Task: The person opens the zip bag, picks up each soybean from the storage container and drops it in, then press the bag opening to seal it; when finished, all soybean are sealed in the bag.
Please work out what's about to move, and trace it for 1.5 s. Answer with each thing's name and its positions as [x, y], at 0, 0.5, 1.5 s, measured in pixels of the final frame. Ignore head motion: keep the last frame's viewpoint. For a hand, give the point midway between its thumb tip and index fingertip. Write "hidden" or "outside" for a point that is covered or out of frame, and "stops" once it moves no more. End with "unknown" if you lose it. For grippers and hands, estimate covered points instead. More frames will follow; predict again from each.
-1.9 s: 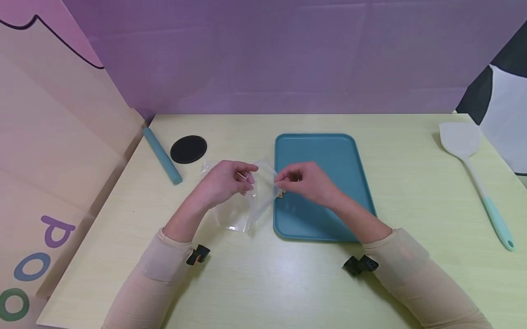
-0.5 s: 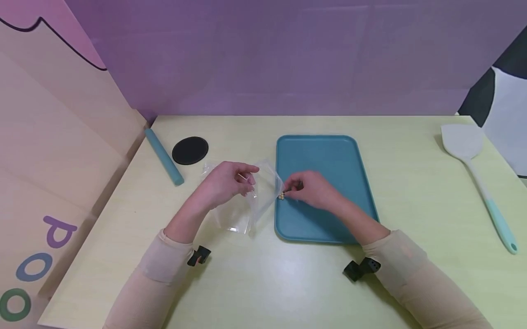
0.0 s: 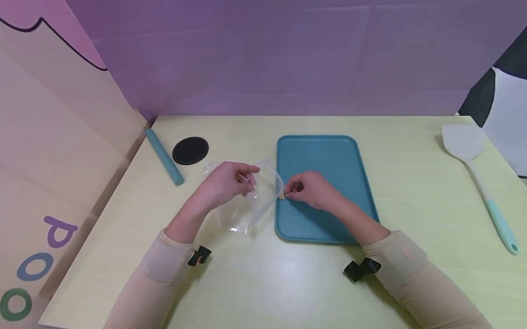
small yellow soybean: [283, 193] [283, 193] [285, 180]
right hand: [297, 194] [296, 196] [294, 180]

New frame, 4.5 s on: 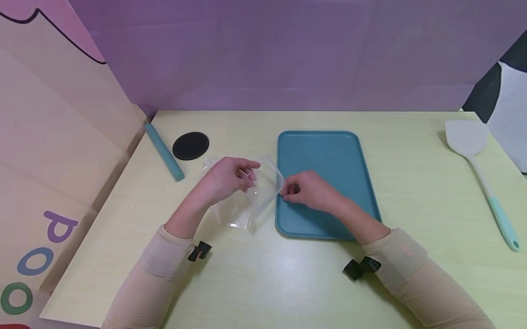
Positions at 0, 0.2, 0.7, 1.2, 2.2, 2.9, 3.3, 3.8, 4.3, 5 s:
small yellow soybean: [282, 194] [284, 195] [287, 180] [280, 175] [279, 180] hidden hidden hidden hidden hidden
right hand: [293, 198] [294, 198] [297, 179] [290, 179] [290, 181] [293, 188] [293, 193] [293, 199] [292, 202] [293, 205]

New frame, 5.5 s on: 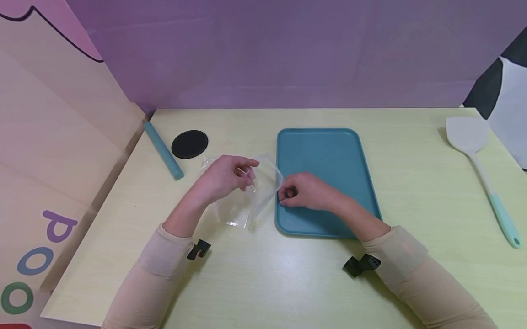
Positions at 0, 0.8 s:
small yellow soybean: [280, 201] [283, 185]
right hand: [291, 203] [293, 185]

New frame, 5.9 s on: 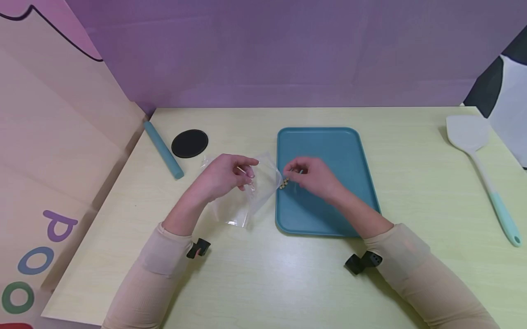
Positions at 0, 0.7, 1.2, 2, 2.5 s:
small yellow soybean: hidden [284, 185] [284, 186] [282, 170] [276, 179]
right hand: [293, 173] [296, 184] [295, 187] [291, 173] [286, 181]

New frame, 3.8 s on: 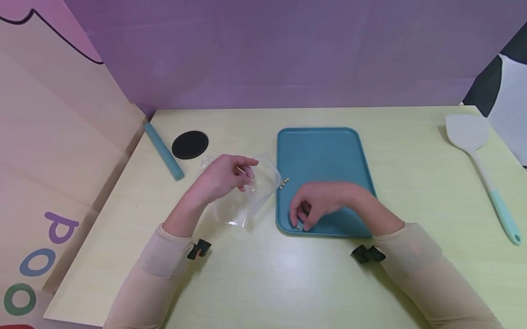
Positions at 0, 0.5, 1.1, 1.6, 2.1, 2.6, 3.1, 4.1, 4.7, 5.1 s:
small yellow soybean: [297, 228] [297, 227] [291, 212] [286, 181] [280, 177] hidden hidden hidden hidden hidden
small yellow soybean: hidden hidden hidden hidden hidden hidden hidden [288, 183] [289, 177] [280, 170]
right hand: [308, 225] [307, 226] [300, 210] [296, 181] [290, 180] [288, 183] [294, 174] [300, 184] [298, 177] [290, 172]

